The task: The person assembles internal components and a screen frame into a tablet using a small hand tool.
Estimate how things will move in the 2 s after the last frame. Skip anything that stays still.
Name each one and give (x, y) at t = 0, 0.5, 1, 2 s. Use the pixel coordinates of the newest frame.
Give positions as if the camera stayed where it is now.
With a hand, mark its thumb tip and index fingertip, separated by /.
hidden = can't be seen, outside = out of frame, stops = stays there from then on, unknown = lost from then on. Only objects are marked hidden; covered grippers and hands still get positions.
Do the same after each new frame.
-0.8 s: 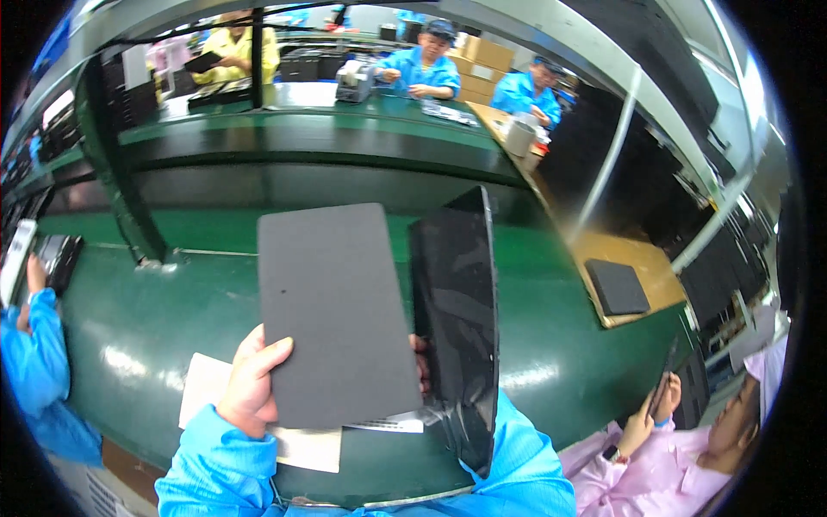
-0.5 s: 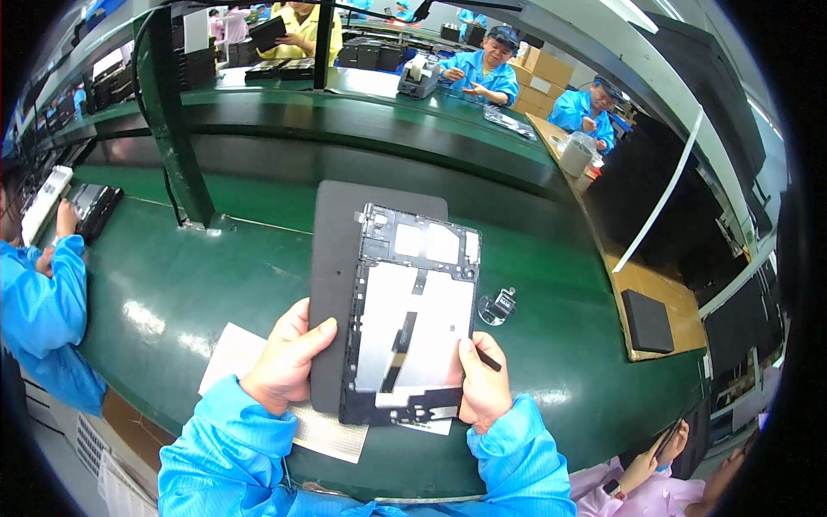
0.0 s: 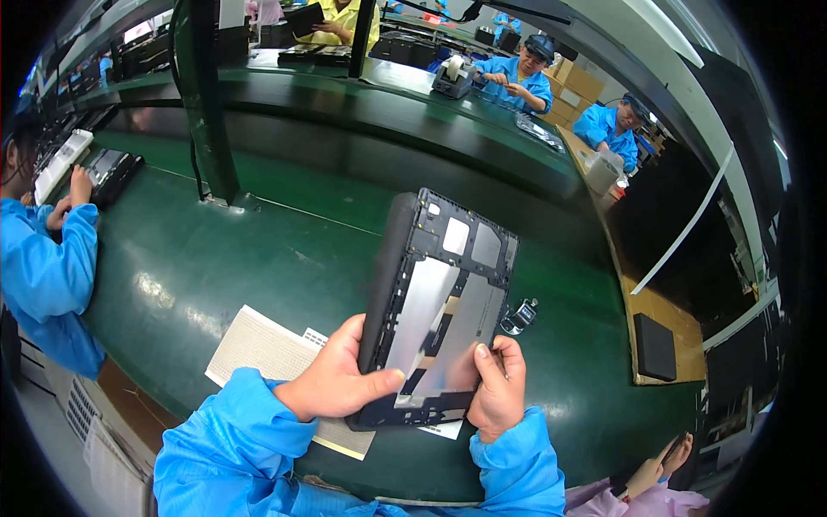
dark gray foam pad: (385, 291) (384, 287) (385, 286) (382, 274)
left hand: (399, 368)/(398, 320) (396, 383)/(392, 317) (399, 358)/(383, 311) (390, 340)/(388, 305)
right hand: (483, 348)/(484, 346) (470, 356)/(492, 351) (478, 353)/(499, 346) (466, 365)/(488, 344)

